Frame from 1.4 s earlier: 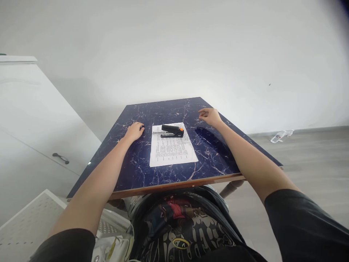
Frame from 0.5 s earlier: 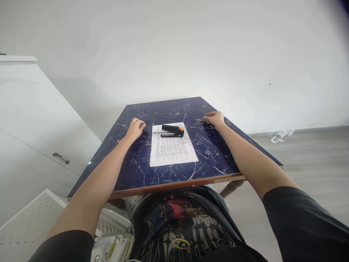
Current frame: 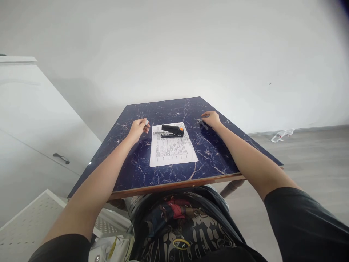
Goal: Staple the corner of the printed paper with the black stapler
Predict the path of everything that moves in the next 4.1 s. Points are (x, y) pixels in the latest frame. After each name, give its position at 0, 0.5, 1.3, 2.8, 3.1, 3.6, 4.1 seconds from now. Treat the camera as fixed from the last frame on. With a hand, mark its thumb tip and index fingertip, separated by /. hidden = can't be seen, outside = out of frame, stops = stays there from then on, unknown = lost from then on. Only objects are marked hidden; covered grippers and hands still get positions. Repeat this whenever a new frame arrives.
small silver staple strip: (147, 123) (152, 122) (157, 125) (160, 131) (159, 131) (159, 132) (156, 125)
left hand: (147, 117)/(149, 124) (152, 121)/(153, 122) (157, 126)/(158, 126) (159, 134)/(159, 132) (159, 134)/(159, 132) (158, 134)/(158, 132) (158, 127)/(156, 126)

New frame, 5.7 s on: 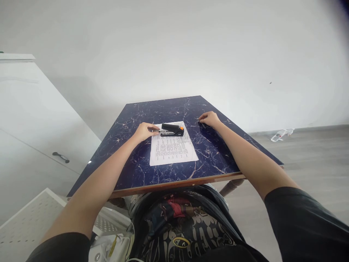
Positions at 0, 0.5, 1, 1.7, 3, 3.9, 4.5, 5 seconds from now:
black stapler with orange button: (172, 130) (172, 130) (172, 130) (172, 130) (172, 129) (173, 131) (190, 121) (194, 126)
printed white paper: (172, 143) (172, 143) (172, 143) (172, 143) (172, 143) (172, 143) (175, 144) (164, 133)
left hand: (159, 134)/(159, 130) (159, 134)/(159, 130) (160, 134)/(159, 129) (160, 134)/(160, 130) (156, 133)/(155, 129) (165, 132)/(165, 128) (159, 132)/(154, 132) (149, 119)/(148, 117)
right hand: (201, 122)/(199, 120) (201, 122)/(199, 120) (201, 122)/(199, 120) (201, 122)/(199, 120) (173, 132)/(170, 127) (172, 134)/(170, 127) (187, 124)/(183, 118) (193, 130)/(191, 128)

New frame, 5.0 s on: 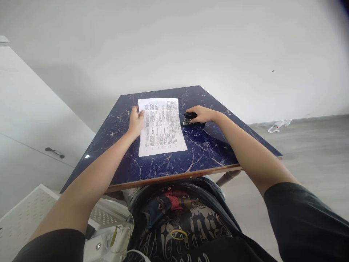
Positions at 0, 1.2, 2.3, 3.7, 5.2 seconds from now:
black stapler with orange button: (191, 118) (186, 126) (189, 125) (208, 139) (151, 140)
printed white paper: (160, 127) (159, 125) (160, 128) (192, 137) (135, 142)
left hand: (143, 111)/(143, 109) (141, 110)/(141, 109) (143, 114)/(143, 112) (143, 115)/(141, 117) unknown
right hand: (191, 123)/(188, 120) (175, 121)/(184, 124) (175, 118)/(184, 124) (200, 140)/(196, 135) (133, 131)/(130, 126)

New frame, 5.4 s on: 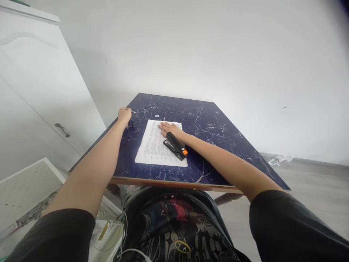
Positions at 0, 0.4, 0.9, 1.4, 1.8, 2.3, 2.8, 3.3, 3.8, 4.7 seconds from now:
black stapler with orange button: (176, 146) (196, 152) (200, 147) (190, 133) (186, 133) (186, 134) (187, 126) (187, 124) (185, 125) (189, 131)
printed white paper: (162, 142) (182, 147) (185, 147) stops
left hand: (132, 111)/(133, 113) (160, 116)/(161, 119) (174, 143)/(179, 133) (172, 143)/(180, 131) (171, 142)/(180, 130) (171, 142)/(180, 130) (175, 126)/(177, 122) (176, 122)/(172, 126) (173, 127)/(173, 127) (174, 130)/(172, 135)
right hand: (161, 132)/(158, 126) (179, 133)/(176, 130) (196, 150)/(198, 145) (186, 131)/(179, 126) (191, 116)/(185, 125) (190, 120)/(182, 126) (189, 129)/(183, 125) (191, 125)/(182, 124) (191, 126)/(181, 125) (195, 139)/(196, 139)

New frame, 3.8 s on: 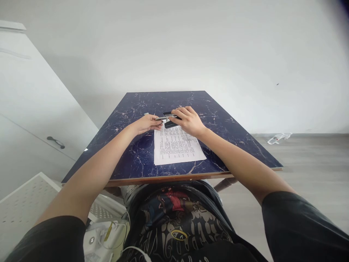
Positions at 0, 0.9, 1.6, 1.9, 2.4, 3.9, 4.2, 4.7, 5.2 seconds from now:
black stapler with orange button: (173, 119) (178, 124) stops
left hand: (163, 123)/(163, 123) (163, 126)/(163, 131) (164, 127)/(162, 132) (164, 127)/(162, 132) (165, 127)/(162, 133) (165, 127)/(162, 133) (171, 120)/(169, 124) (174, 122)/(168, 121) (150, 115)/(150, 113)
right hand: (179, 120)/(169, 120) (185, 132)/(186, 132) (184, 133)/(187, 137) (185, 133)/(188, 136) (183, 135)/(187, 137) (182, 136)/(183, 134) (173, 130)/(170, 124) (173, 125)/(171, 124) (197, 111)/(197, 110)

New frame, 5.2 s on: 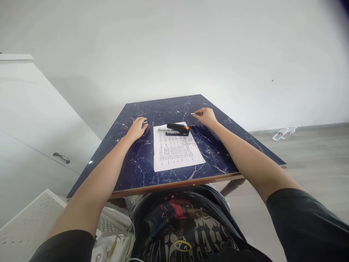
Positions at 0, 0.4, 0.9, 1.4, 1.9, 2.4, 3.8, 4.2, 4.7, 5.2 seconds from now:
black stapler with orange button: (178, 130) (178, 130) (176, 129) (176, 129) (176, 129) (176, 129) (173, 134) (192, 119) (196, 120) (191, 130)
printed white paper: (176, 146) (176, 146) (176, 146) (176, 146) (176, 146) (176, 146) (176, 146) (177, 146) (161, 128) (161, 127)
small silver staple strip: (149, 122) (153, 122) (157, 121) (161, 121) (164, 124) (165, 128) hidden hidden hidden hidden
left hand: (148, 124)/(148, 121) (147, 128)/(149, 126) (156, 124)/(159, 123) (158, 123)/(162, 122) (162, 128)/(164, 124) (164, 130)/(165, 129) (169, 139)/(168, 130) (161, 134)/(155, 133) (147, 118)/(146, 116) (147, 116)/(145, 114)
right hand: (194, 115)/(194, 114) (196, 116)/(196, 113) (172, 124)/(171, 124) (172, 129)/(171, 127) (172, 129)/(171, 127) (172, 129)/(171, 127) (171, 136)/(168, 131) (189, 121)/(189, 118) (193, 123)/(192, 119) (182, 126)/(189, 129)

